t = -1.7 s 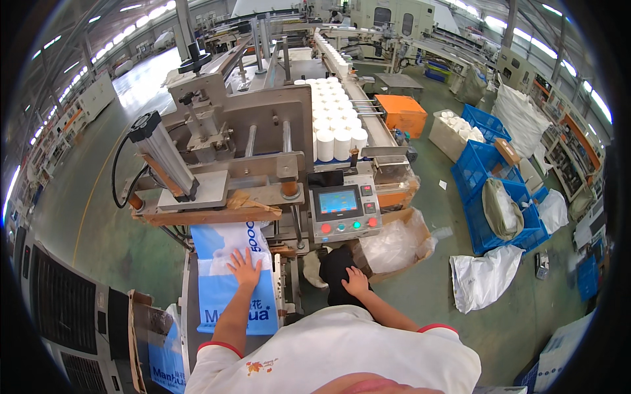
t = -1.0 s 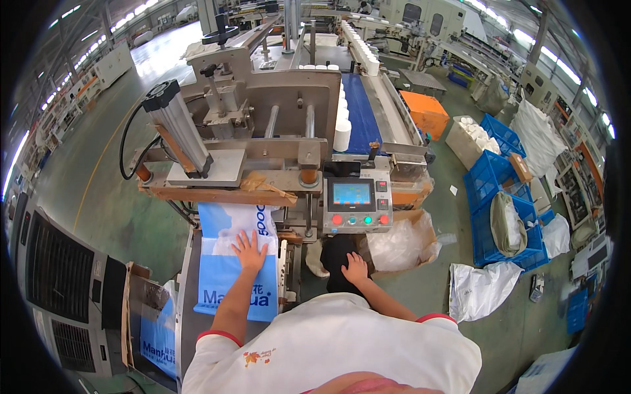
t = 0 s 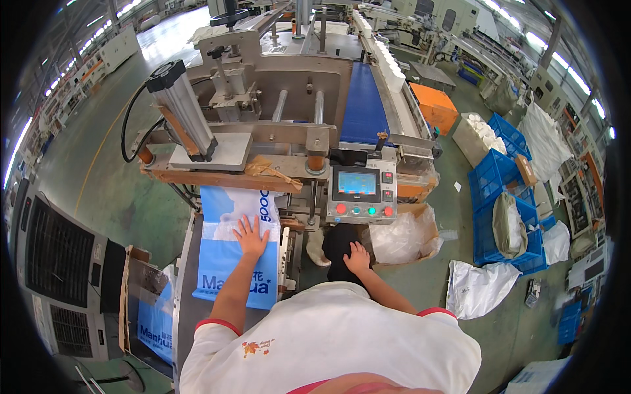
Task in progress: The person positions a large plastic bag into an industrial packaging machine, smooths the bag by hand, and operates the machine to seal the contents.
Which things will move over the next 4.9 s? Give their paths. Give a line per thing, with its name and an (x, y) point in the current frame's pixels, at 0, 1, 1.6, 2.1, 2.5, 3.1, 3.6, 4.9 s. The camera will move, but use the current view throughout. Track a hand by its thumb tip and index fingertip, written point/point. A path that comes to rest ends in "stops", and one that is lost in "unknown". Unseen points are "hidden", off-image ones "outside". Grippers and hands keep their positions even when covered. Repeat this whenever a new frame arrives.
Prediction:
blue and white printed plastic bag: hidden hidden hidden (238, 245) (236, 243) (231, 250) (231, 251) (218, 268)

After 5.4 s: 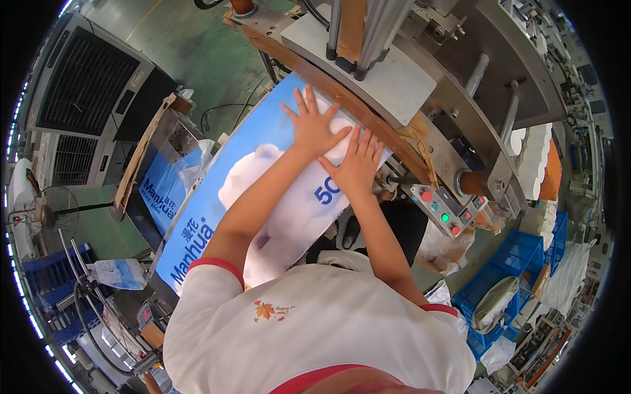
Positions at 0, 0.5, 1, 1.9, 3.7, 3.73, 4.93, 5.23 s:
blue and white printed plastic bag: (262, 187) (244, 211) (247, 202) (251, 199) (271, 157) stops
blue and white printed plastic bag: (175, 182) (175, 182) (175, 182) (175, 182) (165, 172) (165, 174) (258, 232) (289, 220)
left hand: (348, 129)/(338, 103) (321, 158)/(311, 127) (318, 152)/(303, 121) (322, 195)/(308, 164) (216, 137)/(216, 133) (216, 136)/(215, 135) (347, 172)/(348, 146) (275, 177)/(263, 153)
right hand: (322, 158)/(360, 129) (296, 188)/(330, 156) (369, 180)/(359, 181) (327, 192)/(325, 204) (377, 223)/(372, 222) (377, 223)/(372, 222) (378, 227)/(376, 221) (394, 236)/(391, 234)

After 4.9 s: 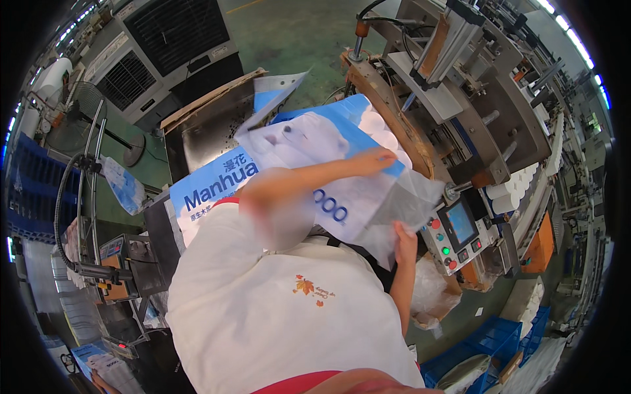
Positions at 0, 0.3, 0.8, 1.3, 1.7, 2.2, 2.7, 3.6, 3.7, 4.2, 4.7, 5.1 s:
blue and white printed plastic bag: (320, 167) (338, 181) (329, 165) (288, 174) (301, 173) (293, 181) (292, 179) (315, 175) (322, 168) (352, 150) (369, 141) (375, 143)
left hand: (391, 164)/(395, 149) (330, 156)/(330, 134) (297, 121)/(287, 108) (216, 155)/(198, 146) (291, 190)/(287, 171) (280, 193)/(273, 174) (279, 195)/(272, 177) (345, 172)/(350, 159) (341, 154)/(340, 140) (359, 100)/(355, 102) (362, 98)/(360, 97) (370, 102)/(370, 97)
right hand: (397, 224)/(395, 222) (403, 247)/(400, 247) (399, 223)/(398, 222) (381, 193)/(382, 190) (386, 175)/(389, 175) (448, 281)/(447, 281) (418, 265)/(421, 266) (369, 182)/(362, 179) (380, 187)/(375, 185) (417, 186)/(411, 189) (430, 183)/(425, 184) (434, 173)/(431, 174)

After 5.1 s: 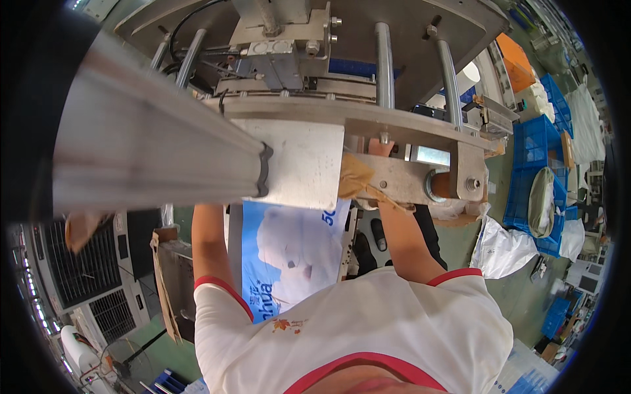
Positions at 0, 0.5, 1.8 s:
blue and white printed plastic bag: (291, 246) (294, 228) hidden
left hand: (239, 160)/(233, 150) (258, 135)/(247, 125) unknown
right hand: (369, 147)/(366, 145) (348, 136)/(348, 134) (394, 240)/(401, 224)

